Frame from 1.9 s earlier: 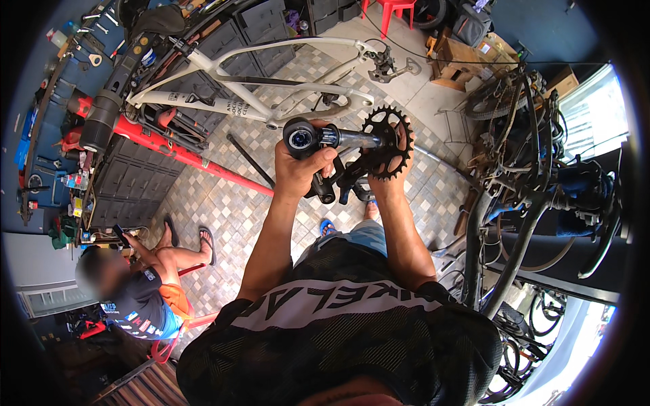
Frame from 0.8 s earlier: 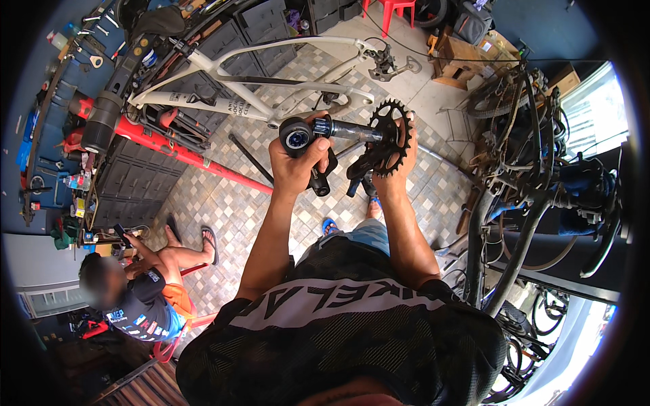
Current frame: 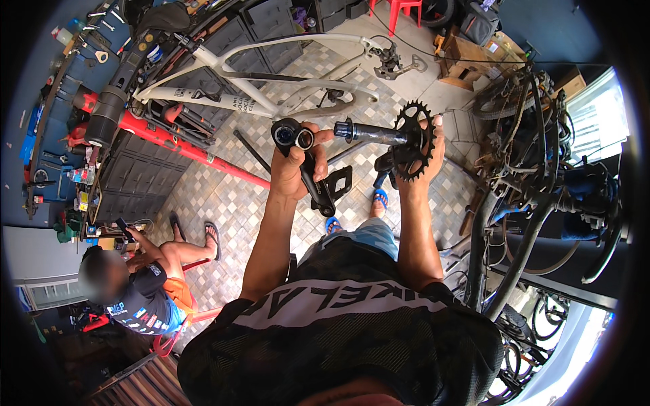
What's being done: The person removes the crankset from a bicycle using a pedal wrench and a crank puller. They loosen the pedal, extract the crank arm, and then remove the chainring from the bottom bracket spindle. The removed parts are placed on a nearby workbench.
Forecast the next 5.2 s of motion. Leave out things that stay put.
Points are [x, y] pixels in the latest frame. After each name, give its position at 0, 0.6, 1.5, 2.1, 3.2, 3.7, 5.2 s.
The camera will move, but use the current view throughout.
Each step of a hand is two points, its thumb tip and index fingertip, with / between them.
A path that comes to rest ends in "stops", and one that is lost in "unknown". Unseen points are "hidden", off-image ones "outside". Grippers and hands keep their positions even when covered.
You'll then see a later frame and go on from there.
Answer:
black crank with chainring, spindle and pedal: [408, 141] [391, 146] [417, 142] [405, 146] [391, 148] [391, 149] [383, 147]
black bottom bracket bearing cup: [285, 134] [286, 137] [288, 139] [297, 143] [306, 150] stops
left hand: [292, 151]/[313, 125] [322, 143]/[310, 116] [313, 154]/[315, 122] [324, 159]/[324, 125] [332, 161]/[324, 136] [328, 164]/[323, 147] [330, 159]/[318, 136]
right hand: [438, 119]/[419, 127] [411, 120]/[406, 142] [445, 120]/[427, 127] [429, 121]/[412, 134] [404, 119]/[395, 138] [401, 118]/[394, 139] [390, 121]/[395, 143]

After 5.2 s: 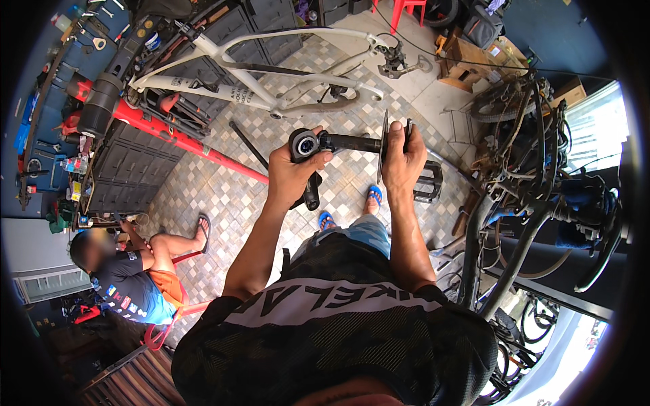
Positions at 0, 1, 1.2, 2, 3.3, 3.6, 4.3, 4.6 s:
black crank with chainring, spindle and pedal: [385, 147] [382, 149] [386, 150] [448, 145] [403, 28] [370, 32] [359, 9] [348, 1]
black crank arm with pedal: [311, 191] [296, 173] [317, 195] [270, 201] [399, 193] [418, 172] [411, 85] [393, 78]
black bottom bracket bearing cup: [304, 145] [330, 161] [293, 153] [239, 180] [373, 177] [377, 150] [385, 89] [367, 79]
left hand: [330, 156]/[319, 132] [350, 166]/[337, 133] [320, 158]/[314, 137] [252, 175]/[260, 169] [383, 173]/[381, 175] [393, 159]/[392, 163] [390, 82]/[387, 88] [373, 74]/[370, 79]
right hand: [394, 121]/[398, 143] [402, 133]/[385, 130] [405, 133]/[386, 134] [470, 136]/[451, 131] [404, 17]/[396, 20] [368, 21]/[360, 27] [354, 3]/[351, 9] outside

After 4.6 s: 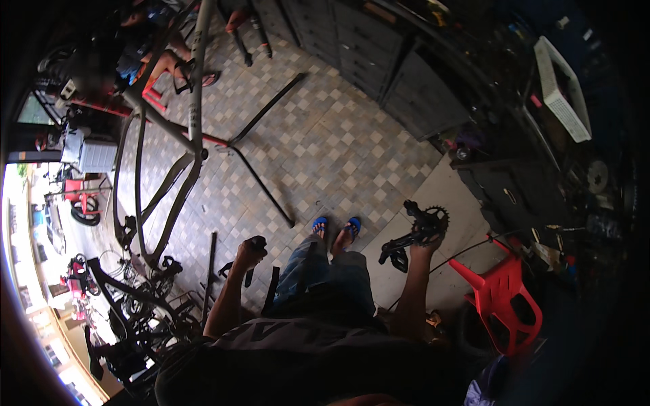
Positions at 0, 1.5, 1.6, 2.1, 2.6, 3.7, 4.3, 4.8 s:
black crank with chainring, spindle and pedal: [428, 226] [520, 46] [522, 41] [511, 27] [499, 39] [503, 40] [493, 14] [479, 6]
black crank arm with pedal: [250, 272] hidden hidden hidden outside outside hidden hidden
black bottom bracket bearing cup: [258, 243] outside outside outside outside outside outside outside
left hand: [263, 250]/[264, 245] [475, 4]/outside [479, 2]/outside outside outside outside outside outside
right hand: [448, 221]/[432, 219] [551, 57]/[532, 39] [550, 50]/[531, 35] [539, 37]/[521, 26] [526, 50]/[507, 38] [526, 45]/[520, 44] [519, 20]/[507, 10] [508, 13]/[493, 2]

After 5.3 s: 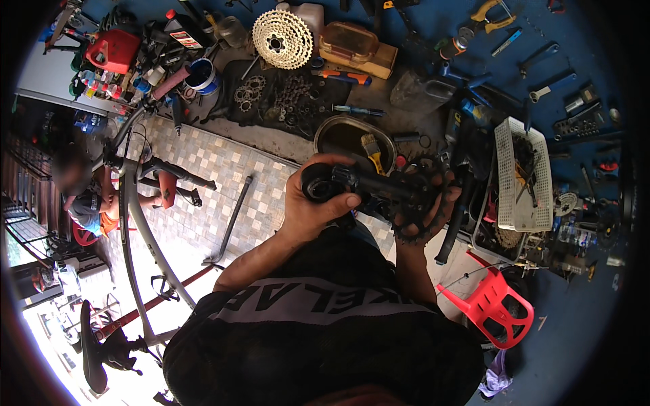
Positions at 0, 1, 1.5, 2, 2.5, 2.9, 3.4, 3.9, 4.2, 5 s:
black crank with chainring, spindle and pedal: [416, 199] [424, 192] [432, 180] [424, 173] [413, 168] [400, 175] [393, 178] [388, 181] [388, 184] [377, 195]
black crank arm with pedal: hidden [313, 221] [310, 212] [306, 207] [323, 201] [329, 206] hidden hidden hidden hidden
black bottom bracket bearing cup: [319, 184] [295, 177] [283, 157] [316, 157] [318, 153] [307, 168] [297, 178] [297, 180] [300, 182] [304, 202]
left hand: [358, 202]/[349, 165] [324, 191]/[315, 130] [311, 170]/[310, 114] [352, 177]/[344, 131] [358, 174]/[346, 132] [348, 184]/[330, 142] [335, 195]/[320, 155] [331, 199]/[323, 162] [336, 198]/[329, 165] [357, 210]/[354, 180]
right hand: [450, 192]/[428, 179] [466, 176]/[446, 169] [478, 165]/[457, 157] [465, 157]/[441, 154] [454, 153]/[430, 151] [431, 169]/[413, 155] [397, 192]/[405, 151] [378, 199]/[396, 157] [378, 201]/[399, 163] [360, 196]/[378, 172]

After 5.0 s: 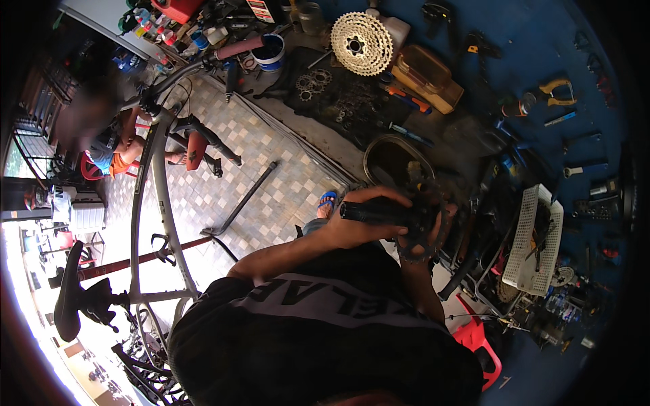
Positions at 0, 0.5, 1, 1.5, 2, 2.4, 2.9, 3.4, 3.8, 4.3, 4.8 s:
black crank with chainring, spindle and pedal: [420, 223] [453, 220] [485, 207] [479, 190] [457, 152] [389, 105] [376, 104] [379, 101] [370, 92] [383, 93] [390, 103]
black crank arm with pedal: hidden hidden [286, 155] [294, 110] [287, 106] [279, 86] [279, 88] [292, 96] [307, 83] stops
black bottom bracket bearing cup: [353, 211] [365, 197] [337, 142] [354, 124] [348, 91] hidden hidden hidden hidden hidden hidden
left hand: [400, 233]/[407, 204] [392, 220]/[393, 188] [353, 156]/[348, 138] [355, 137]/[352, 119] [358, 104]/[346, 87] [352, 73]/[334, 69] [338, 74]/[321, 62] [325, 72]/[319, 55] [335, 105]/[336, 88] [331, 124]/[337, 106] [361, 121]/[368, 98]
right hand: [408, 221]/[426, 203] [479, 226]/[472, 197] [510, 182]/[498, 187] [495, 174]/[493, 184] [469, 126]/[463, 138] [392, 72]/[401, 78] [362, 81]/[375, 93] [367, 83]/[370, 88] [362, 77]/[364, 75] [381, 78]/[384, 76] [433, 102]/[428, 96]

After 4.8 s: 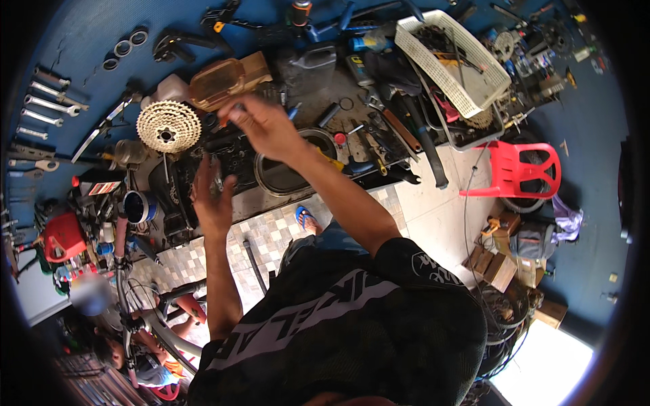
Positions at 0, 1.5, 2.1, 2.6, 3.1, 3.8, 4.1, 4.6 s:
tool with curved metal blade: hidden hidden hidden [396, 83] [387, 84] [362, 94] [346, 94] [320, 114]
left hand: [225, 177]/[209, 160] [373, 164]/[377, 142] [393, 128]/[396, 118] [382, 89]/[383, 79] [374, 89]/[374, 78] [350, 101]/[347, 88] [332, 103]/[329, 89] [309, 121]/[301, 110]
right hand: [232, 112]/[227, 111] [419, 166]/[423, 151] [426, 127]/[427, 118] [402, 155]/[411, 151] [403, 154]/[403, 147] [414, 148]/[406, 146] [396, 157]/[400, 147] [441, 137]/[446, 135]

